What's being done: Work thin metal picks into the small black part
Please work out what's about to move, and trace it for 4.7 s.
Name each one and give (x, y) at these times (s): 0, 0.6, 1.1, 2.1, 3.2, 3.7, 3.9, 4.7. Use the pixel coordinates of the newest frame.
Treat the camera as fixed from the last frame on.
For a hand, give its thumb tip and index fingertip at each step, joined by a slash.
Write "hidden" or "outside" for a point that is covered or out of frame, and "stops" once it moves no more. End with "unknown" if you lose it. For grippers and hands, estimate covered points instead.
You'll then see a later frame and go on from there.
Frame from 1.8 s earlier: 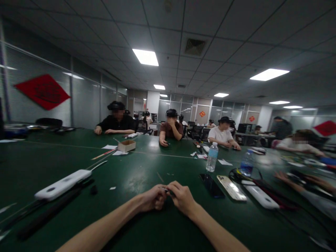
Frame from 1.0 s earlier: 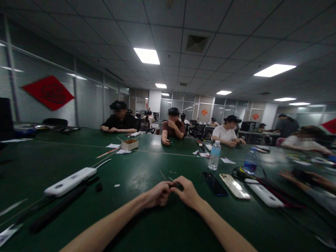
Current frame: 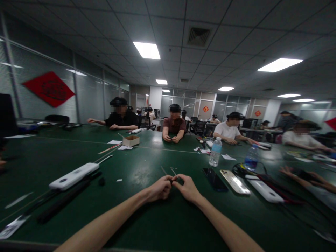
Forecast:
small black part: (172, 181) (172, 182) (172, 182) (173, 182) (173, 181) (172, 183) (173, 182) (163, 175)
left hand: (170, 188)/(174, 181) (172, 188)/(175, 181) (172, 188)/(175, 182) (172, 186)/(176, 180) (172, 189)/(176, 180) (171, 189)/(176, 181) (171, 189)/(177, 181) (164, 170)/(168, 174)

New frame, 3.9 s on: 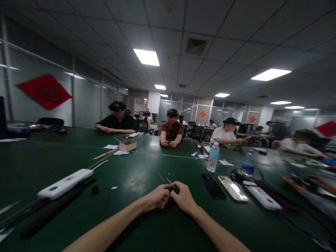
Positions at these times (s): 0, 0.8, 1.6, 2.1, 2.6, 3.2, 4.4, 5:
black-handled metal pick: (174, 187) (175, 187) (174, 188) (174, 188) (174, 188) (173, 189) (174, 190) (188, 178)
small black part: (171, 189) (161, 182) stops
left hand: (169, 197)/(175, 188) (162, 177)/(166, 180) stops
right hand: (175, 191)/(171, 188) (176, 190)/(173, 187) (175, 188)/(172, 187) (175, 189)/(172, 187) (174, 190)/(172, 188) (173, 188)/(172, 192) (174, 190)/(172, 192) (185, 180)/(185, 181)

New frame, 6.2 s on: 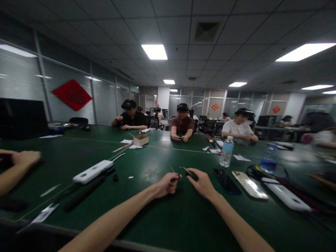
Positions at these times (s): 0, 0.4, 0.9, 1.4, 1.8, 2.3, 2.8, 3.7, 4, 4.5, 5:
black-handled metal pick: (191, 174) (185, 180) (183, 182) (182, 183) (183, 181) (183, 181) (182, 181) (183, 180) (192, 170) (189, 174) (188, 174)
left hand: (178, 177)/(181, 177) (178, 184)/(178, 182) (176, 185)/(175, 185) (175, 186)/(175, 185) (175, 184)/(175, 185) (175, 184)/(177, 184) (176, 184)/(176, 184) (177, 178)/(175, 183) (177, 181)/(181, 176) (181, 186)/(182, 173) (182, 189)/(183, 174)
right hand: (190, 177)/(187, 172) (184, 182)/(181, 178) (183, 184)/(180, 181) (182, 184)/(179, 180) (183, 184)/(180, 180) (183, 184)/(179, 180) (183, 183)/(179, 179) (183, 183)/(181, 179) (188, 172)/(188, 172) (184, 176)/(183, 176) (184, 177)/(184, 177)

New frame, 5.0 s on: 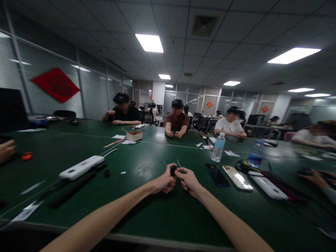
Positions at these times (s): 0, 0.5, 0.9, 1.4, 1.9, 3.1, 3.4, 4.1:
small black part: (173, 170) (173, 172) (173, 171) (172, 170) (173, 171) (166, 166) stops
left hand: (175, 182)/(177, 168) (174, 183)/(178, 171) (174, 179)/(179, 171) (173, 176)/(179, 171) (173, 177)/(177, 173) (164, 161)/(172, 168) (165, 162)/(172, 169) (167, 164)/(171, 169)

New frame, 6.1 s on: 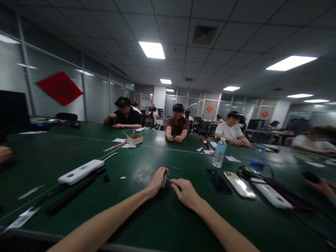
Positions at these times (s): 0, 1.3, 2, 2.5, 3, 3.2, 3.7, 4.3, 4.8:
black-handled metal pick: (175, 184) (179, 177) (177, 184) (177, 183) (177, 184) stops
right hand: (175, 185)/(171, 183) (181, 177)/(179, 179) (175, 185)/(172, 184) (176, 184)/(173, 182) (176, 185)/(173, 183) (176, 185)/(173, 184) (175, 185)/(172, 184) (173, 187)/(169, 185) (174, 186)/(169, 185)

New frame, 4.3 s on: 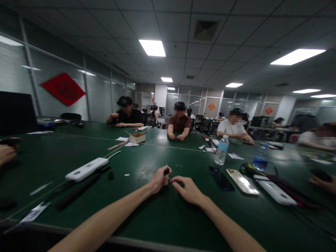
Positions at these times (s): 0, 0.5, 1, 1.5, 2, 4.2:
black-handled metal pick: (177, 182) (179, 182) (175, 183) (178, 176) (181, 181) (204, 163)
right hand: (176, 183)/(171, 182) (176, 182)/(172, 181) (173, 182)/(169, 181) (177, 178)/(174, 178) (179, 181)/(175, 184) (200, 165)/(199, 167)

